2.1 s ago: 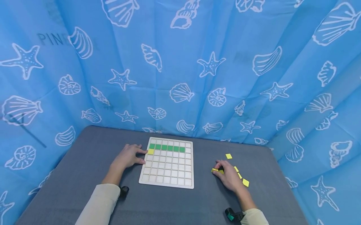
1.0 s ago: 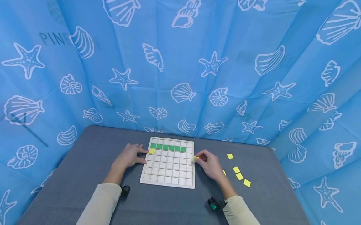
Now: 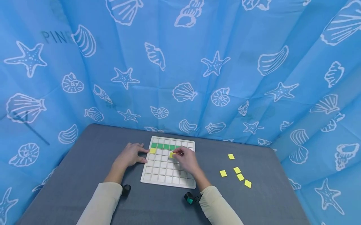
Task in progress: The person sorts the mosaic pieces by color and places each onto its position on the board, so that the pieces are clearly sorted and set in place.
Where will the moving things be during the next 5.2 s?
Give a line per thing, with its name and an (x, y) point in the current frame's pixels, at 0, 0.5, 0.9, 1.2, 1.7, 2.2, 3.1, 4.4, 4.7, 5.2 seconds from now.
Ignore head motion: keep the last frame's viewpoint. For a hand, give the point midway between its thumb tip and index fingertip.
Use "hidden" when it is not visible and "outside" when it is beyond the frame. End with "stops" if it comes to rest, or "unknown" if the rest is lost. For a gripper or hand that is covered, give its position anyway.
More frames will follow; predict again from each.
yellow square mosaic tile: (172, 155) (163, 152) (160, 151) stops
right hand: (176, 154) (167, 151) (164, 150) (163, 150) (162, 153) (162, 151) (172, 153) (196, 159) (204, 161) (218, 164)

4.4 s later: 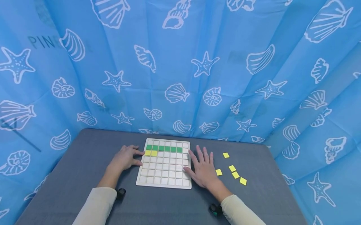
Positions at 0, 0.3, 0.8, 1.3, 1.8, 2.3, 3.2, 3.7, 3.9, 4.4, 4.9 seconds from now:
yellow square mosaic tile: (219, 172) (219, 172) (219, 172) (219, 172) (218, 172) (218, 170) (201, 159) (191, 156) (186, 156) (176, 154) (167, 152)
right hand: (191, 159) (198, 161) (213, 164) (220, 168) (221, 173) (221, 172) (204, 158) (195, 155) (190, 155) (181, 153) (172, 152)

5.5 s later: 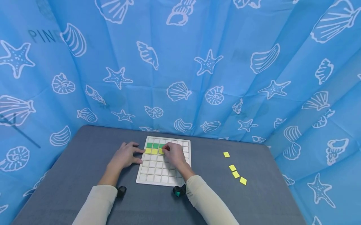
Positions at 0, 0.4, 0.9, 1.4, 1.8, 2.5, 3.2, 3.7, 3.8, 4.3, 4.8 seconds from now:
right hand: (166, 150) (165, 151) (164, 155) (168, 154) (172, 155) (185, 153) (201, 153) (213, 153) (215, 153) (225, 152) (229, 153)

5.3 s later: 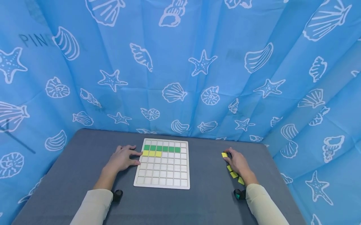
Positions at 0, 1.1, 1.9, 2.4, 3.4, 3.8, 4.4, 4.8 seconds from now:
yellow square mosaic tile: (225, 154) (216, 152) (197, 150) (186, 149) (166, 153) stops
right hand: (228, 155) (221, 153) (201, 148) (190, 149) (172, 152) (169, 153) (169, 154) (169, 158)

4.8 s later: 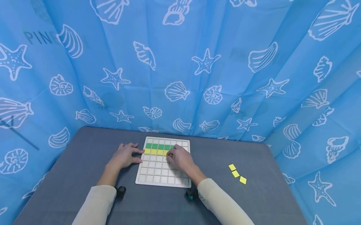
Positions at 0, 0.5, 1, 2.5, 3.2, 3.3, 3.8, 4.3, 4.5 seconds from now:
yellow square mosaic tile: (232, 167) (232, 167) (232, 167) (232, 167) (232, 167) (232, 166) (232, 166) (230, 163) (227, 161)
right hand: (171, 156) (173, 156) (177, 156) (214, 154) (235, 164) (236, 166) (237, 169) (234, 163) (231, 160)

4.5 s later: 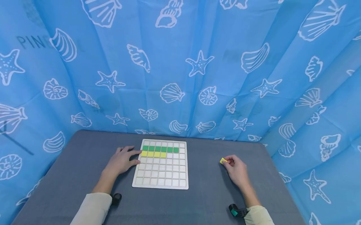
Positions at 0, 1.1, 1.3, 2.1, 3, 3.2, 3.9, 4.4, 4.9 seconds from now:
yellow square mosaic tile: (223, 161) (203, 154) (199, 154) (177, 155) (169, 155) stops
right hand: (227, 161) (207, 153) (203, 153) (182, 153) (173, 153) (173, 155) (177, 153) (187, 154) (198, 159)

